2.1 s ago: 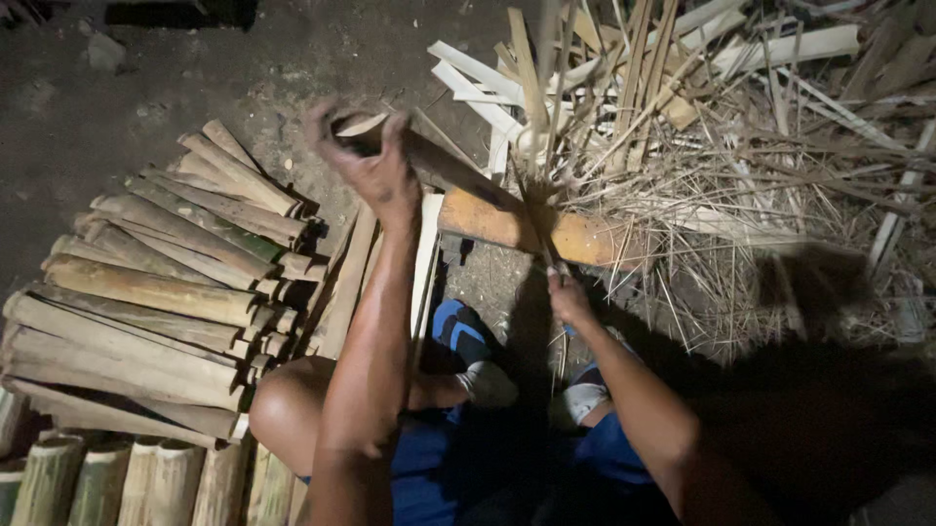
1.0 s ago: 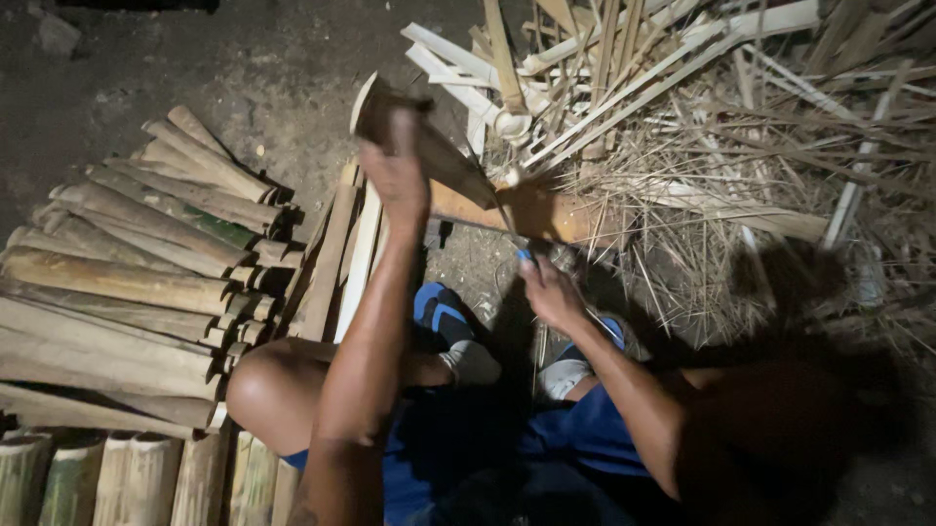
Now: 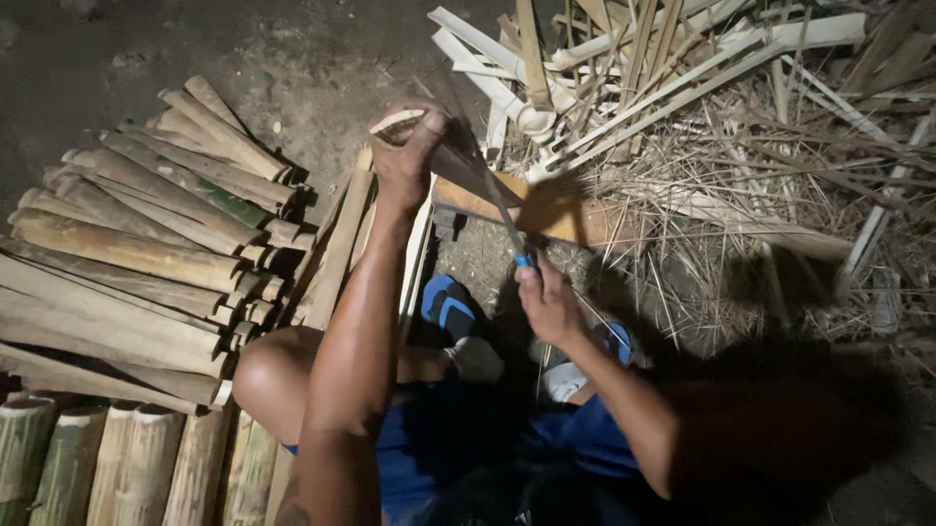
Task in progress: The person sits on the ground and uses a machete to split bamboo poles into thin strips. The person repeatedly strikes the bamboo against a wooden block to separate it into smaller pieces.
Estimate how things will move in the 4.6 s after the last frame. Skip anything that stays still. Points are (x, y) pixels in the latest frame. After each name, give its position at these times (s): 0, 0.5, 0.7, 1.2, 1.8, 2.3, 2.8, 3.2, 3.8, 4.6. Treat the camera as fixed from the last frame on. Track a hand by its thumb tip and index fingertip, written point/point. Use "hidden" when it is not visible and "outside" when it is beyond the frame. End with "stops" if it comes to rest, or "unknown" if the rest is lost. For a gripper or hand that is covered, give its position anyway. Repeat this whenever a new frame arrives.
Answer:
machete with blue handle: (494, 197) (485, 189) (497, 199) (503, 201) (521, 205) (393, 219) (349, 233) (359, 240) (460, 171) (583, 139)
curved tan bamboo slat: (446, 158) (434, 143) (433, 144) (440, 139) (394, 128) (269, 196) (138, 224) (174, 203) stops
curved tan bamboo slat: hidden hidden hidden hidden hidden (298, 241) (298, 241) (298, 241) (328, 131) (582, 195)
left hand: (435, 121)/(435, 118) (460, 137)/(403, 91) (458, 139)/(400, 93) (431, 102)/(362, 94) (442, 142)/(423, 128) (359, 247)/(337, 257) (235, 239)/(189, 269) (350, 286)/(324, 279) (390, 199)/(361, 174) (559, 211)/(556, 151)
right hand: (531, 273)/(533, 267) (521, 272)/(523, 267) (519, 266)/(524, 263) (512, 256)/(516, 254) (536, 256)/(539, 266) (446, 264)/(456, 282) (405, 269)/(418, 284) (413, 280)/(432, 293) (483, 260)/(492, 269) (606, 262)/(618, 214)

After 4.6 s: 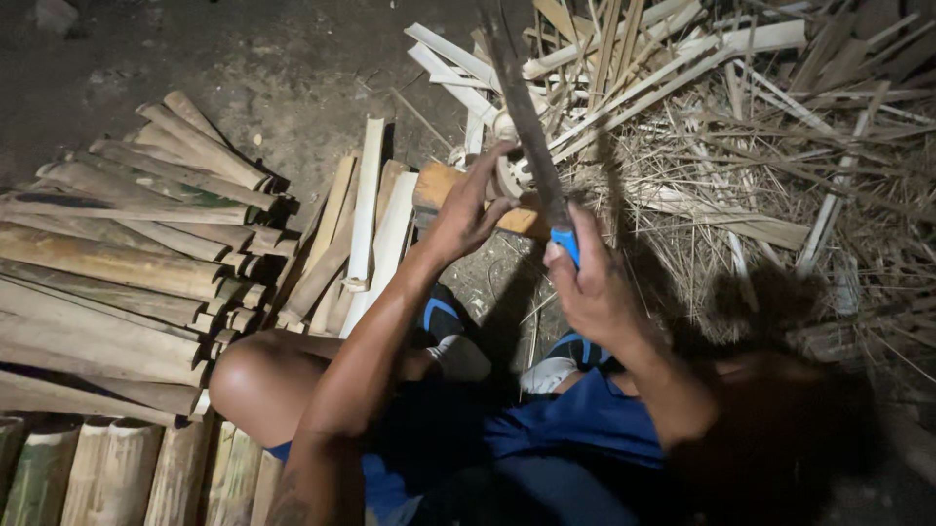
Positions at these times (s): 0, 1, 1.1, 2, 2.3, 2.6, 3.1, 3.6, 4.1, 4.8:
machete with blue handle: (529, 131) (528, 129) (524, 119) (516, 96) (483, 50) (477, 165) (493, 181) (485, 164) (515, 93) (556, 113)
curved tan bamboo slat: (509, 178) (528, 167) (533, 166) (498, 118) (491, 83) (520, 135) (562, 126) (391, 43) outside outside
left hand: (515, 205)/(508, 145) (532, 206)/(524, 149) (531, 202)/(522, 143) outside outside (471, 63)/(438, 83) (469, 102)/(462, 102) (354, 56)/(375, 55) (459, 39)/outside (454, 30)/outside
right hand: (557, 251)/(567, 205) (557, 241)/(570, 218) (559, 239)/(573, 214) (568, 162)/(577, 136) (575, 164)/(585, 146) (527, 179)/(534, 177) (523, 238)/(529, 217) (493, 247)/(501, 241) (521, 167)/(529, 158) (521, 173)/(532, 164)

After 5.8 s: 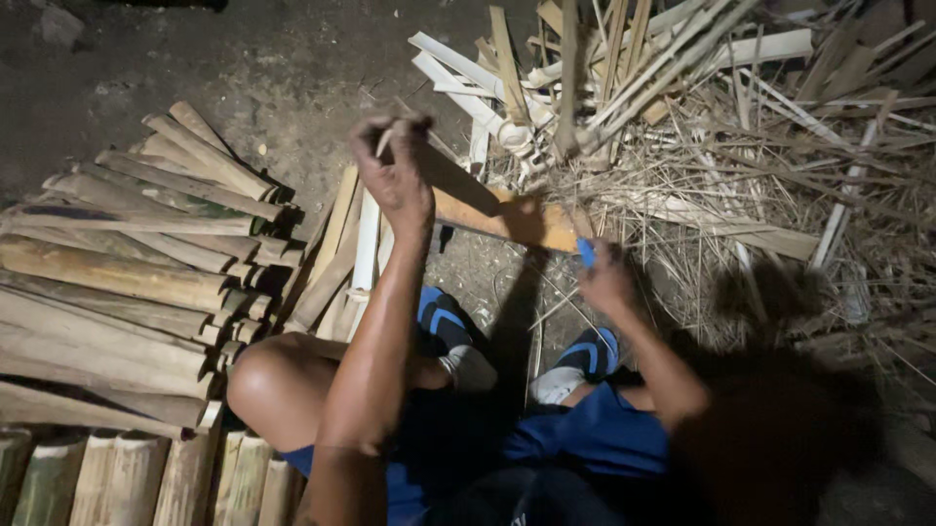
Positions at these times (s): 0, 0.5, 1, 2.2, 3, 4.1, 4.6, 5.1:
machete with blue handle: (573, 197) (476, 162) (516, 212) (505, 202) (528, 221) (504, 206) (511, 222) (513, 215)
curved tan bamboo slat: (446, 172) (470, 182) (466, 183) (455, 163) (440, 152) (459, 166) (451, 183) (447, 150)
left hand: (401, 125)/(395, 115) (465, 163)/(455, 156) (442, 146)/(435, 143) (451, 133)/(433, 128) (439, 142)/(407, 130) (428, 132)/(434, 123) (400, 133)/(422, 149) (437, 121)/(411, 90)
right hand: (582, 263)/(589, 238) (522, 257)/(515, 277) (540, 265)/(543, 273) (527, 259)/(529, 270) (536, 264)/(535, 286) (522, 264)/(520, 282) (530, 261)/(528, 274) (532, 254)/(533, 271)

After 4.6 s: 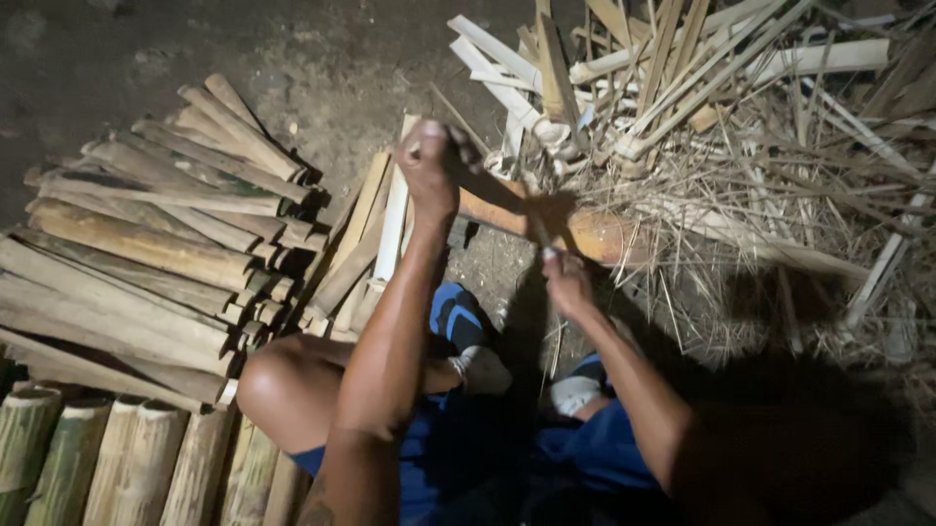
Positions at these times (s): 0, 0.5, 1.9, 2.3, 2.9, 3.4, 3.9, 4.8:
machete with blue handle: (535, 219) (537, 212) (460, 201) (384, 239) (385, 231) (414, 201) (542, 169) (640, 143)
curved tan bamboo slat: (480, 178) (479, 146) (295, 142) (177, 219) (146, 258) stops
pale split bamboo slat: (395, 205) (395, 205) (395, 205) (395, 205) (395, 205) (392, 180) (395, 118) (620, 194)
left hand: (433, 125)/(453, 142) (472, 115)/(447, 80) (372, 193)/(332, 193) (267, 244)/(244, 250) (374, 251)/(366, 247) (407, 246)/(399, 240) (425, 119)/(400, 94) (611, 225)/(614, 155)
right hand: (551, 261)/(548, 274) (554, 254)/(553, 271) (495, 246)/(496, 267) (437, 277)/(449, 295) (428, 283)/(441, 289) (450, 269)/(461, 273) (552, 254)/(557, 244) (638, 267)/(662, 225)

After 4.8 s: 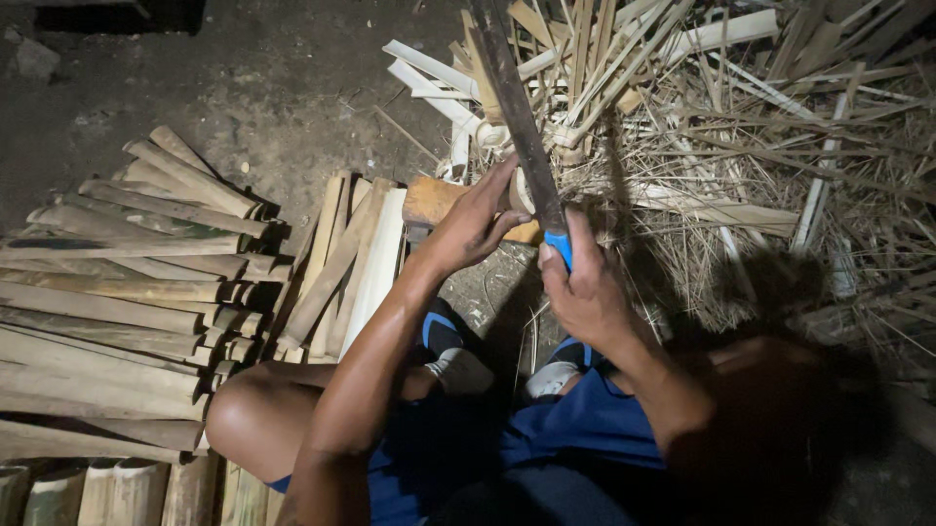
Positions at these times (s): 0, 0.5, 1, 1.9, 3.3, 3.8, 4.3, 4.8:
machete with blue handle: (526, 139) (517, 127) (527, 128) (474, 210) (537, 113) (513, 229) (525, 210) (471, 160)
pale split bamboo slat: (521, 187) (527, 176) (519, 194) (505, 207) (450, 121) (431, 150) (462, 173) (468, 175)
left hand: (526, 218)/(516, 153) (531, 212)/(515, 150) (509, 192)/(471, 112) (455, 143)/(448, 138) (447, 75)/(413, 32) (372, 102)/(359, 62) (442, 141)/(433, 137) (452, 153)/(442, 147)
right hand: (546, 250)/(561, 210) (553, 245)/(567, 217) (562, 226)/(579, 187) (530, 241)/(535, 216) (538, 196)/(543, 189) (545, 282)/(553, 269) (552, 284)/(558, 264) (519, 266)/(528, 251)

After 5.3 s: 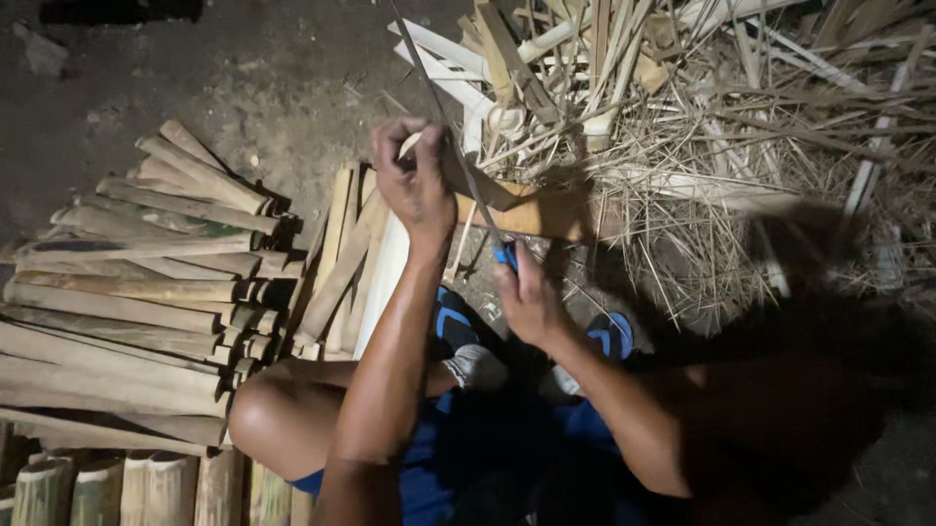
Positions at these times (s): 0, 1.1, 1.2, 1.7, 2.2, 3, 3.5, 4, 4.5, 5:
machete with blue handle: (456, 153) (489, 111) (484, 114) (478, 176) (436, 240) (742, 79) (489, 198) (504, 187) (501, 211) (519, 231)
pale split bamboo slat: (465, 175) (386, 172) (397, 167) (356, 207) (352, 215) (557, 169) (483, 172) (449, 187) (447, 170) (432, 182)
thin bamboo strip: (462, 241) (470, 182) (457, 187) (478, 245) (449, 261) (775, 37) (817, 104) stops
left hand: (424, 132)/(421, 127) (346, 142)/(332, 143) (363, 145)/(348, 144) (321, 169)/(309, 162) (324, 178)/(310, 173) (518, 116)/(513, 101) (426, 133)/(428, 131) (420, 158)/(392, 137) (415, 139)/(396, 142) (410, 165)/(392, 164)
right hand: (510, 266)/(518, 249) (497, 189)/(510, 185) (493, 187)/(505, 184) (496, 214)/(501, 210) (506, 275)/(505, 263) (730, 164)/(775, 139) (522, 266)/(525, 251) (535, 251)/(544, 241) (515, 255)/(524, 245) (528, 270)/(539, 258)

